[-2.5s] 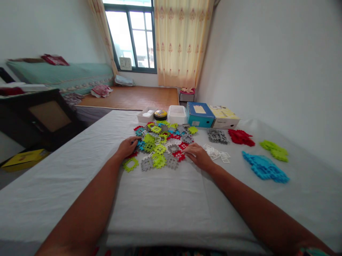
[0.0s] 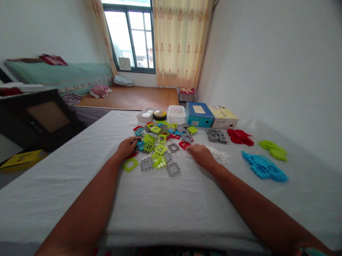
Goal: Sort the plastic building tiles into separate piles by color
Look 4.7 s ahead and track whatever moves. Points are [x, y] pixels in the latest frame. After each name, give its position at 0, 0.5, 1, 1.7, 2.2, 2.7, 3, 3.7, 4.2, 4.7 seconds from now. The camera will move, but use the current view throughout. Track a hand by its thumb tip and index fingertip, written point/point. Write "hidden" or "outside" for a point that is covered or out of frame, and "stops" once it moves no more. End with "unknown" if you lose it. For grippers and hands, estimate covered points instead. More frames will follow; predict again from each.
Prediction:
gray tile with round hole: [173, 147] [173, 147] [173, 147] [173, 147] [173, 147] [170, 151] [168, 154] stops
white square frame tile: [187, 149] [210, 145] hidden hidden hidden hidden hidden hidden hidden hidden
white square frame tile: [176, 154] [176, 154] [176, 155] [185, 151] [204, 148] hidden hidden hidden hidden hidden
white square frame tile: hidden hidden hidden hidden hidden hidden hidden [167, 144] [178, 149] [213, 144]
right hand: [189, 152]/[186, 151] [208, 145]/[207, 145] [179, 165]/[174, 161] [189, 154]/[185, 152] [202, 146]/[201, 146] [177, 164]/[173, 154] [180, 153]/[178, 144] [169, 148]/[164, 148] [179, 151]/[176, 149] [212, 141]/[211, 143]

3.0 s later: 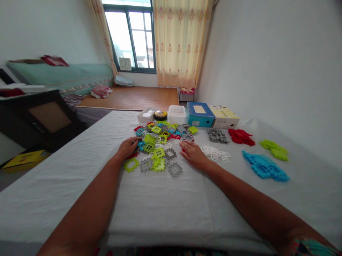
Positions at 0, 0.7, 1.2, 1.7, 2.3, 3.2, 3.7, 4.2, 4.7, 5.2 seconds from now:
white square frame tile: hidden [168, 144] [179, 149] [214, 144] hidden hidden hidden hidden hidden hidden
white square frame tile: hidden hidden hidden [179, 160] [179, 160] [207, 149] hidden hidden hidden hidden
white square frame tile: hidden hidden hidden [175, 151] [175, 151] [175, 151] [176, 151] [182, 155] [201, 149] hidden
right hand: [181, 153]/[179, 144] [169, 149]/[165, 148] [180, 151]/[177, 150] [213, 141]/[212, 143] [193, 147]/[192, 148] [209, 145]/[207, 147] [179, 161]/[176, 154] [182, 162]/[182, 159] [197, 149]/[195, 149] [189, 152]/[185, 146]

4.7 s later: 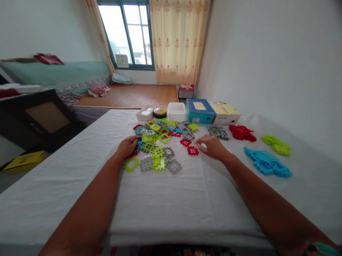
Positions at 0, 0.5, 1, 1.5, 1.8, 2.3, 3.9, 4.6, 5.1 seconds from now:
red square tile with cutouts: [193, 151] [193, 151] [193, 151] [193, 151] [193, 151] [186, 153] [185, 143] stops
gray tile with round hole: [168, 151] [168, 151] [168, 151] [168, 151] [168, 151] [168, 151] [168, 151] [170, 154] [175, 148]
white square frame tile: [180, 145] [180, 145] [182, 154] [205, 142] [212, 141] hidden hidden hidden hidden
right hand: [197, 146]/[195, 147] [189, 149]/[185, 143] [184, 159]/[181, 151] [202, 142]/[200, 142] [210, 139]/[209, 141] [186, 157]/[187, 156] unknown

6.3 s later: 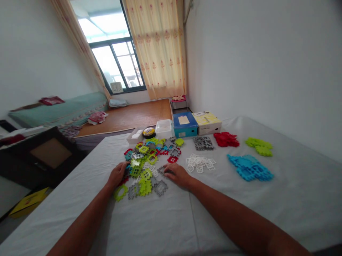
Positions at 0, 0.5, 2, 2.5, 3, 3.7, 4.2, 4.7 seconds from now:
gray tile with round hole: [163, 170] [166, 173] [204, 142] hidden hidden hidden hidden hidden
gray square tile: hidden hidden [177, 153] [172, 156] [170, 160] [170, 161] [169, 161] [211, 136]
right hand: [165, 176]/[164, 174] [167, 177]/[165, 176] [201, 143]/[200, 141] [175, 166]/[173, 164] [186, 151]/[185, 146] [173, 166]/[170, 160] [171, 167]/[169, 166] [210, 136]/[210, 135]

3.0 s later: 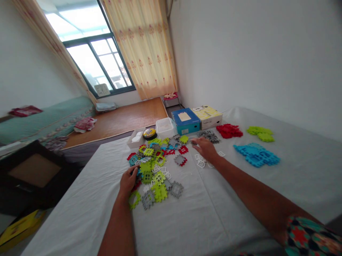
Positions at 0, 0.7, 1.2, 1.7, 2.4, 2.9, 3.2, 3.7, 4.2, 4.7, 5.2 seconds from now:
red square tile with cutouts: [183, 161] [183, 161] [183, 161] [183, 161] [183, 161] [183, 161] [183, 161] [183, 161] [179, 161] [227, 123] hidden
gray square tile: [179, 159] [179, 160] [178, 160] [214, 130] [210, 133] [214, 134] [213, 133] hidden hidden hidden hidden
right hand: [194, 147]/[192, 143] [183, 165]/[179, 159] [181, 166]/[179, 166] [214, 130]/[213, 128] [209, 134]/[209, 131] [213, 133]/[214, 129] [212, 133]/[212, 130] [199, 140]/[200, 137] [180, 165]/[179, 164] [228, 122]/[228, 122] [189, 149]/[189, 148]

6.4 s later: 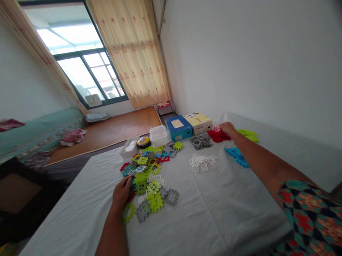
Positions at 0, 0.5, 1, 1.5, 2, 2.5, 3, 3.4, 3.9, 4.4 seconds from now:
red square tile with cutouts: [218, 129] [212, 135] hidden hidden hidden hidden hidden hidden hidden hidden
solid lime green tile: [177, 146] [177, 146] [174, 151] [186, 178] [186, 183] stops
gray lattice tile: hidden hidden hidden [170, 171] [170, 171] [172, 183] [196, 141] [203, 139] [205, 136] [201, 138]
right hand: [220, 125]/[222, 128] [212, 129]/[212, 129] [172, 156]/[171, 150] [182, 172]/[179, 171] [178, 180]/[173, 177] [176, 186]/[173, 179] [196, 142]/[200, 140] [207, 138]/[210, 138] [206, 137]/[208, 136] [204, 136]/[204, 136]

